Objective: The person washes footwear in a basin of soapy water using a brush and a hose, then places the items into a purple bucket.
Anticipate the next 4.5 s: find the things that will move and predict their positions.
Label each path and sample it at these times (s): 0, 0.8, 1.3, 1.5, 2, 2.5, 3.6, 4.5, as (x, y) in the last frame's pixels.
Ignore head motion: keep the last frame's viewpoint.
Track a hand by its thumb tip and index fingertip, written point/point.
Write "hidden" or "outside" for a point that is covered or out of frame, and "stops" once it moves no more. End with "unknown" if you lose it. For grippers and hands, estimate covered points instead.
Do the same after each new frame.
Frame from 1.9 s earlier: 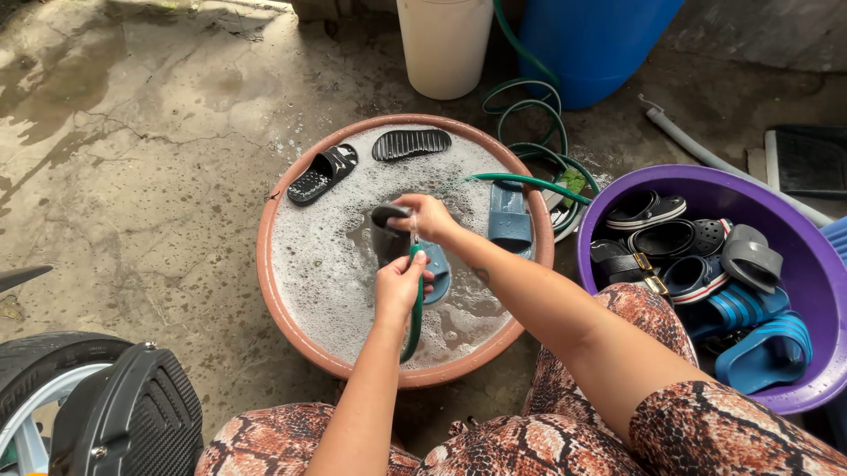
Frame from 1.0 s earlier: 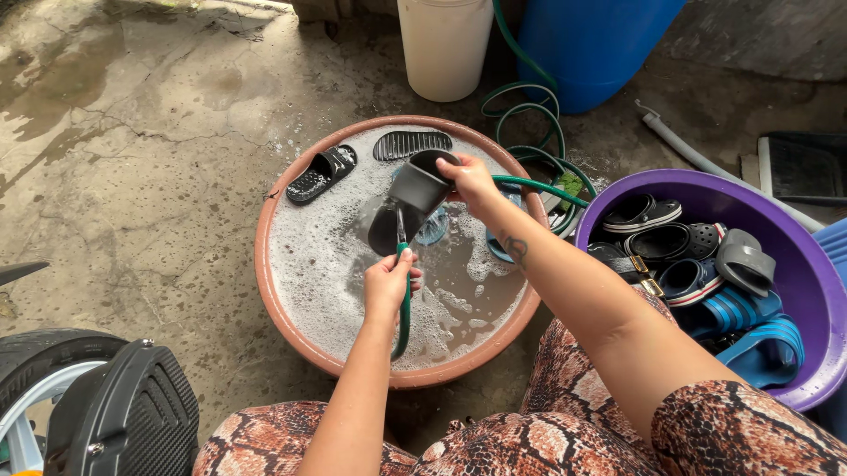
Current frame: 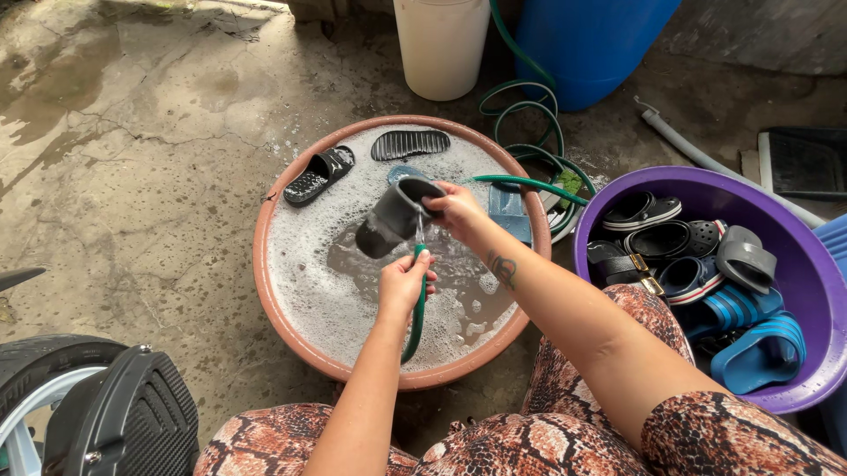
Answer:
green garden hose: (421, 253) (404, 248) (407, 234) (401, 234) (390, 202) (405, 208) (403, 198) (407, 198)
dark gray slide sandal: (397, 216) (412, 222) (398, 223) (402, 213) (409, 192) (400, 183) (419, 170) (532, 131)
left hand: (427, 251)/(435, 262) (411, 249)/(419, 257) (418, 238)/(417, 238) (411, 237)/(409, 235) (399, 205)/(398, 214) (415, 211)/(410, 223) (412, 199)/(400, 203) (416, 199)/(414, 213)
right hand: (426, 201)/(420, 188) (415, 214)/(406, 200) (414, 210)/(397, 202) (415, 202)/(400, 191) (417, 182)/(411, 168) (425, 167)/(433, 160) (444, 157)/(441, 139) (540, 139)/(551, 130)

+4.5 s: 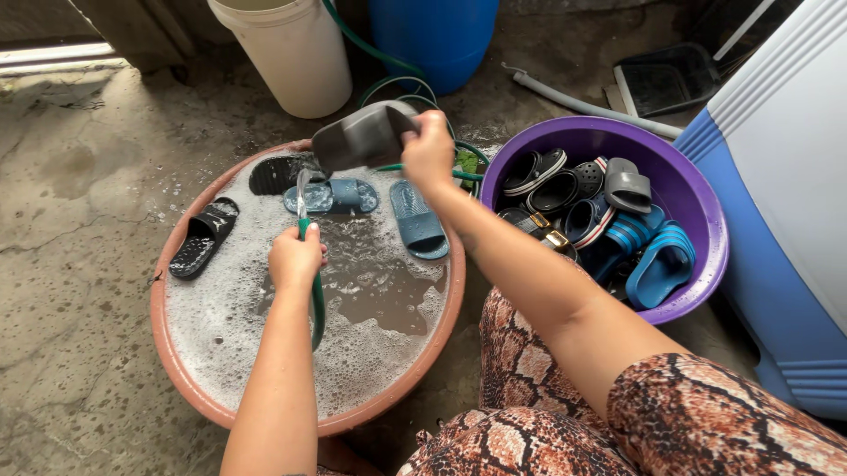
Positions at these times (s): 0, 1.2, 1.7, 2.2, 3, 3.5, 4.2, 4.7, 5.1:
green garden hose: (304, 227) (311, 247) (314, 249) (319, 258) (319, 251) (340, 248) (335, 249) (340, 240) (335, 249)
dark gray slide sandal: (364, 136) (665, 191) (665, 202) stops
blue slide sandal: (418, 219) (418, 219) (418, 219) (391, 234) (307, 229) (299, 219) (301, 200) (313, 221) (303, 206)
left hand: (313, 225)/(318, 240) (322, 247)/(322, 258) (324, 246)/(324, 258) (327, 254)/(332, 264) (327, 247)/(334, 258) (349, 247)/(354, 258) (344, 246)/(349, 258) (350, 238)/(354, 250) (346, 246)/(351, 256)
right hand: (412, 133)/(419, 121) (662, 184)/(650, 196) (435, 162)/(436, 161) (404, 260)/(397, 228) (335, 228)/(335, 196) (338, 209)/(327, 187) (346, 181)/(334, 199) (347, 211)/(340, 217) (349, 194)/(335, 212)

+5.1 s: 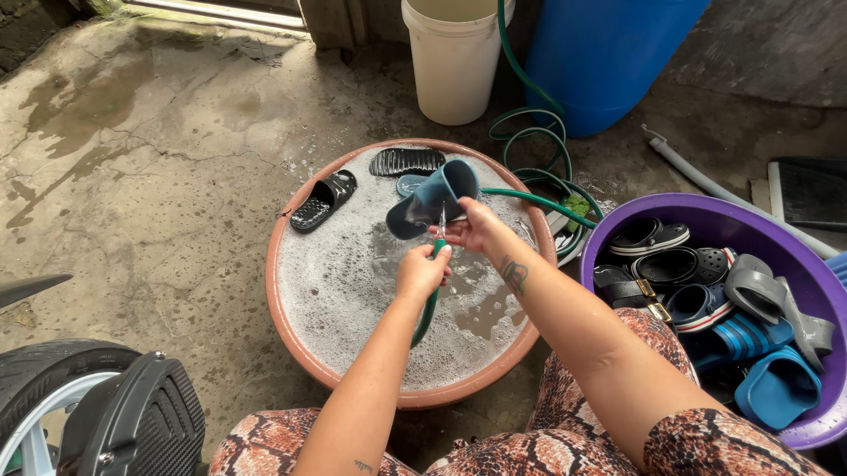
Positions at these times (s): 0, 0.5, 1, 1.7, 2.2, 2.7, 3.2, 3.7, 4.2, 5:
green garden hose: (438, 247) (427, 244) (442, 243) (445, 242) (439, 244) (435, 246) (429, 243) (426, 248) (421, 254) (410, 245)
blue slide sandal: (433, 200) (448, 188) (444, 197) (445, 202) (464, 164) (468, 163) (553, 186) (691, 238) (701, 271) (714, 284)
left hand: (449, 248)/(448, 259) (437, 246)/(437, 259) (450, 243)/(450, 254) (455, 244)/(453, 257) (449, 245)/(448, 257) (445, 245)/(445, 258) (439, 244)/(439, 256) (435, 249)/(434, 259) (431, 255)/(430, 265) (417, 244)/(419, 257)
right hand: (460, 201)/(441, 213) (490, 183)/(465, 208) (473, 196)/(457, 210) (468, 212)/(463, 178) (486, 186)/(482, 159) (491, 182)/(490, 154) (565, 195)/(565, 184) (710, 242)/(698, 247) (730, 255)/(719, 277) (460, 196)/(468, 198)

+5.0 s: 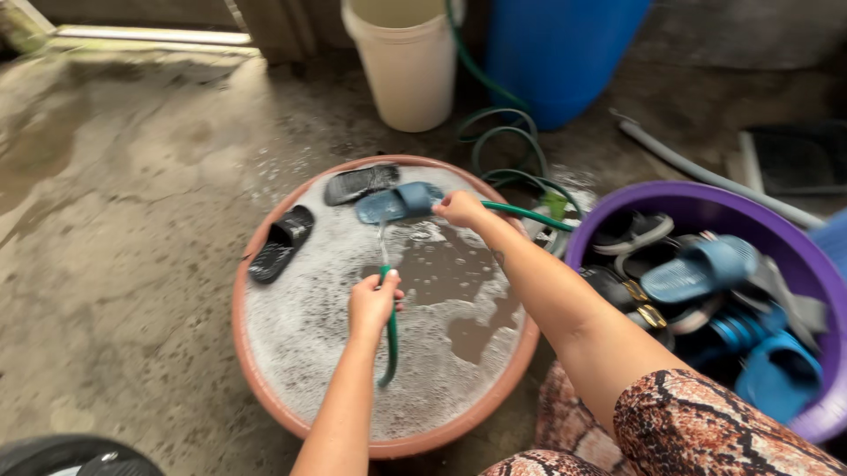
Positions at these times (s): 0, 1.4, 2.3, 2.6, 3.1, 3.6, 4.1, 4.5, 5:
green garden hose: (386, 274) (395, 274) (403, 286) (406, 285) (413, 285) (409, 292) (399, 295) (398, 294) (411, 289)
blue slide sandal: (400, 202) (375, 227) (390, 226) (379, 241) (366, 250) (382, 238) (403, 215) (406, 210) (380, 237)
left hand: (394, 272)/(398, 284) (405, 273)/(409, 286) (416, 285)/(418, 298) (419, 285)/(421, 297) (424, 285)/(426, 297) (420, 290)/(423, 302) (409, 294)/(414, 307) (408, 292)/(412, 307) (422, 287)/(426, 299)
right hand: (435, 209)/(445, 209) (398, 245)/(391, 244) (412, 240)/(412, 230) (404, 230)/(404, 218) (407, 231)/(407, 230) (430, 217)/(424, 215) (448, 197)/(439, 194) (456, 192)/(447, 188) (418, 226)/(416, 215)

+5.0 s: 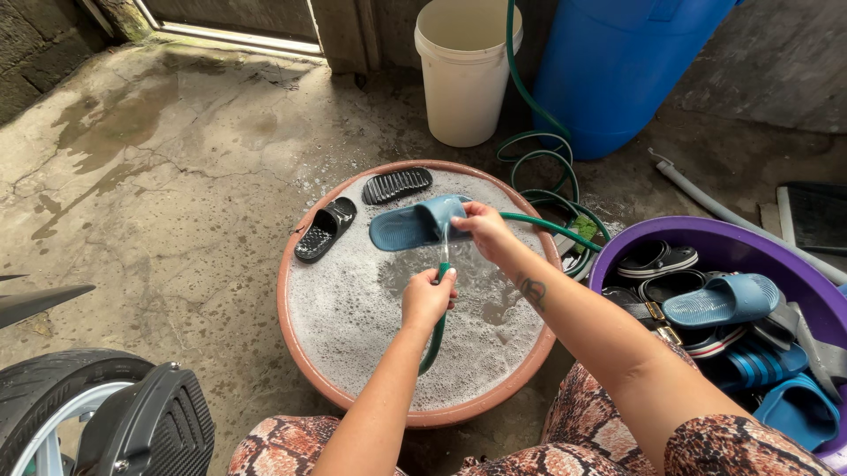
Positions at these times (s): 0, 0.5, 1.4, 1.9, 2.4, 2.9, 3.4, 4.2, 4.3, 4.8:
green garden hose: (443, 271) (442, 269) (426, 258) (422, 241) (415, 250) (414, 254) (411, 258) (399, 257) (392, 257) (339, 263)
blue slide sandal: (421, 223) (442, 217) (466, 181) (471, 202) (646, 246) (716, 263) (673, 266) stops
left hand: (453, 270)/(454, 283) (452, 269)/(452, 279) (436, 258)/(436, 268) (432, 241)/(432, 255) (425, 250)/(426, 261) (422, 255)/(422, 266) (421, 258)/(421, 270) (408, 255)/(413, 265) (400, 254)/(406, 266) (345, 260)/(355, 272)
right hand: (454, 220)/(453, 211) (451, 228)/(445, 217) (469, 196)/(465, 191) (481, 203)/(479, 189) (674, 221)/(680, 224) (751, 249)/(773, 259) (671, 255)/(686, 247) (469, 233)/(467, 222) (440, 238)/(438, 227) (326, 245)/(329, 206)

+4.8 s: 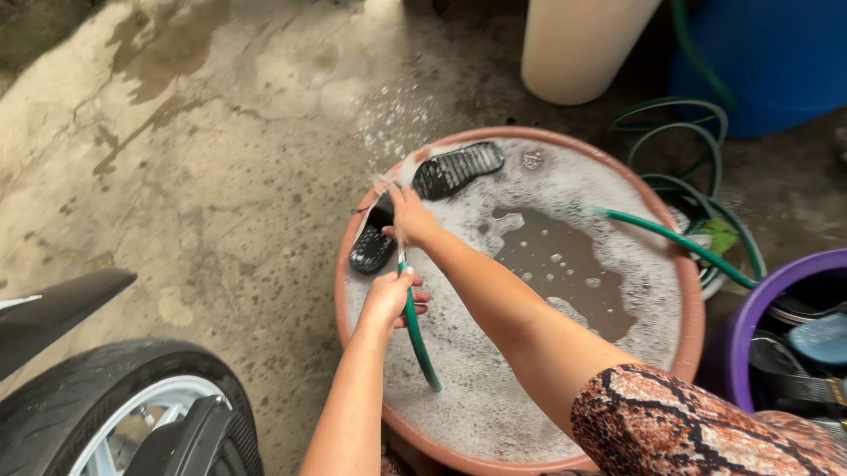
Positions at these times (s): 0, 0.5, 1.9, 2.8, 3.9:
green garden hose: (404, 271) (412, 269) (562, 294) (571, 314) (576, 312)
black slide sandal with white logo: (377, 234) (381, 242) (601, 294) (645, 334) (667, 257)
left hand: (410, 269)/(421, 282) (419, 268)/(428, 283) (579, 297)/(563, 307) (585, 312)/(579, 341) (591, 310)/(582, 332)
right hand: (387, 232)/(393, 186) (407, 248)/(404, 214) (577, 235)/(603, 198) (611, 231)/(605, 209) (636, 170)/(634, 140)

